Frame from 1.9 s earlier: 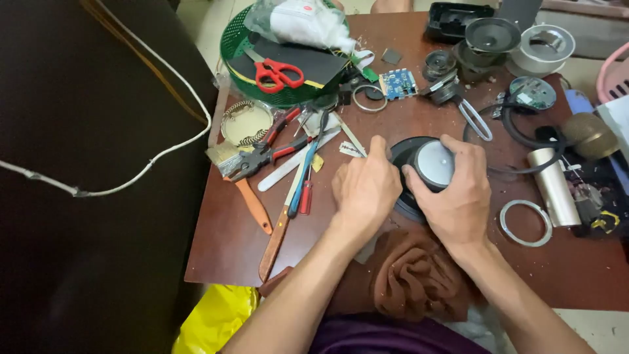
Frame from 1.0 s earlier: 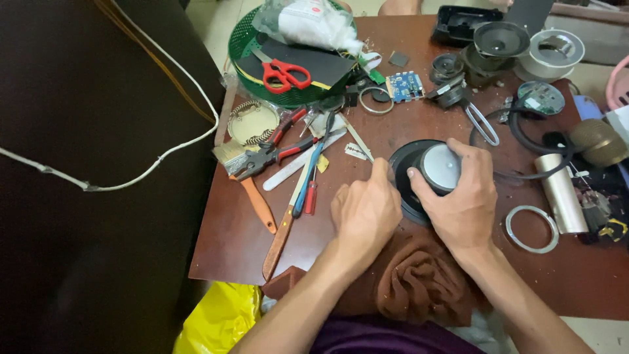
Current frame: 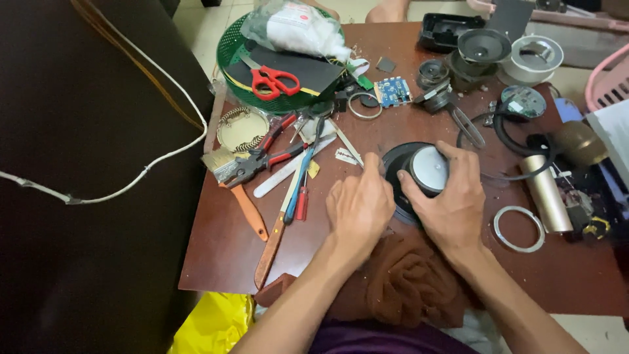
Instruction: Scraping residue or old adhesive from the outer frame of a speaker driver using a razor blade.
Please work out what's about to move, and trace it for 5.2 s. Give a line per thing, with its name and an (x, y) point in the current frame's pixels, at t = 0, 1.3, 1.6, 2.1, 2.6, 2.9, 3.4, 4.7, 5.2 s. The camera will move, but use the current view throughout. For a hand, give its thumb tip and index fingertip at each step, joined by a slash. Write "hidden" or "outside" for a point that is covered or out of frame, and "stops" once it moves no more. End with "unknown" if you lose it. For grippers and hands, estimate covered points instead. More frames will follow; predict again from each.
left hand: (378, 184)/(376, 174) (387, 169)/(382, 159) (379, 178)/(378, 171) (383, 176)/(378, 170) (383, 180)/(381, 174) (378, 181)/(375, 178) (384, 173)/(378, 171) (384, 183)/(375, 181) (384, 171)/(376, 172)

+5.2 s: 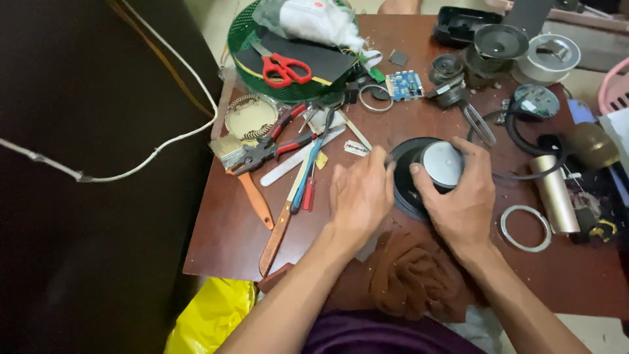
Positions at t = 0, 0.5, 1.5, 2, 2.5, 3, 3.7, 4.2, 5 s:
left hand: (393, 167)/(384, 166) (387, 181)/(380, 179) (396, 159)/(385, 161) (390, 165)/(378, 169) (390, 167)/(380, 169) (385, 168)/(381, 170) (382, 167)/(377, 170) (388, 154)/(382, 156) (385, 167)/(380, 165)

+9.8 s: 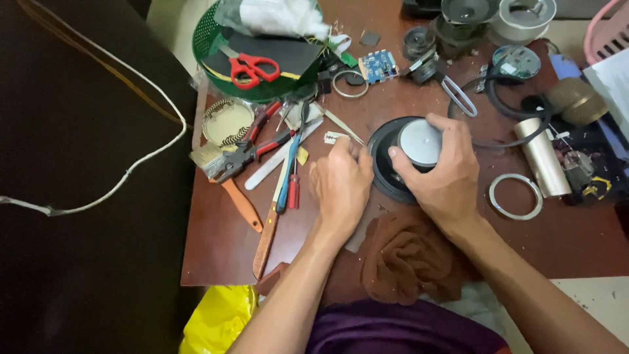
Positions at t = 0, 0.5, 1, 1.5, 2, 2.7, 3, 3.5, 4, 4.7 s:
left hand: (364, 152)/(358, 162) (367, 152)/(361, 163) (365, 152)/(357, 162) (365, 149)/(358, 161) (364, 147)/(358, 159) (364, 154)/(358, 163) (369, 155)/(362, 163) (367, 158)/(360, 167) (367, 153)/(359, 161) (318, 150)/(313, 150)

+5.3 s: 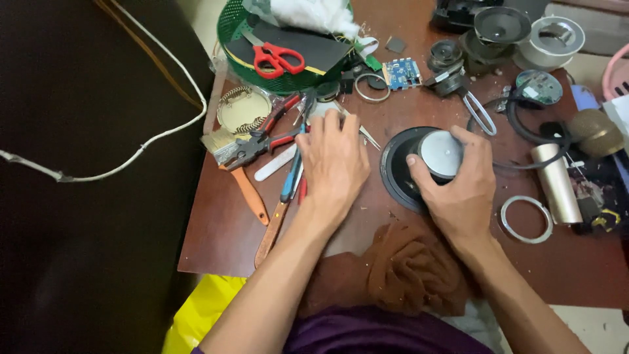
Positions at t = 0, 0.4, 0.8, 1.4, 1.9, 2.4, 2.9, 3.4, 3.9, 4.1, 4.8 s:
metal tweezers: (368, 136) (368, 136) (368, 136) (368, 136) (374, 147) (374, 149) (394, 137) (400, 172) (397, 183) (407, 177) (429, 183)
left hand: (357, 142)/(351, 136) (366, 144)/(371, 137) (364, 142)/(370, 136) (362, 145)/(366, 142) (359, 148)/(365, 144) (364, 147)/(366, 144) (376, 142)/(384, 128) (387, 168)/(371, 153) (387, 177)/(386, 174) (392, 163)/(388, 172) (394, 168)/(388, 178)

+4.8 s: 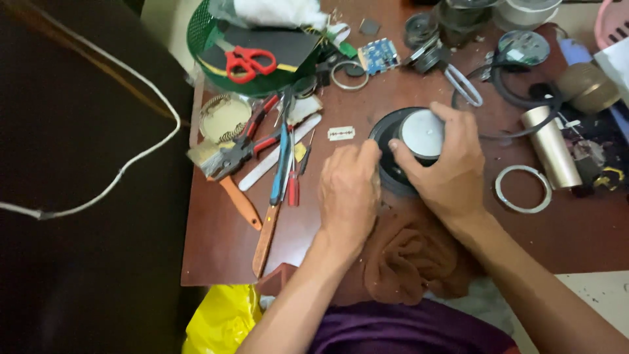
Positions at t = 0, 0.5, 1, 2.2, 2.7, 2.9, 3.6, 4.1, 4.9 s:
black speaker driver with silver magnet: (414, 144) (414, 143) (414, 143) (414, 143) (418, 145) (424, 147) (441, 136) (446, 135) (445, 133)
metal tweezers: (376, 177) (376, 179) (372, 175) (366, 166) (332, 133) (338, 162) (340, 165) stops
blue and grey toothbrush: (283, 148) (283, 148) (283, 148) (283, 148) (283, 148) (283, 148) (396, 116) (377, 182) (376, 205)
left hand: (377, 156)/(372, 166) (370, 164)/(377, 162) (372, 154)/(370, 167) (373, 148)/(369, 158) (343, 156)/(325, 165) (345, 173)/(324, 179) (370, 159)/(380, 122) (361, 208)/(369, 201) (361, 221)/(361, 230)
right hand: (393, 141)/(433, 104) (394, 143)/(433, 106) (393, 142)/(433, 107) (395, 144)/(433, 105) (401, 158)/(443, 110) (408, 159)/(456, 117) (411, 150)/(474, 106) (416, 146)/(480, 106) (416, 146)/(481, 103)

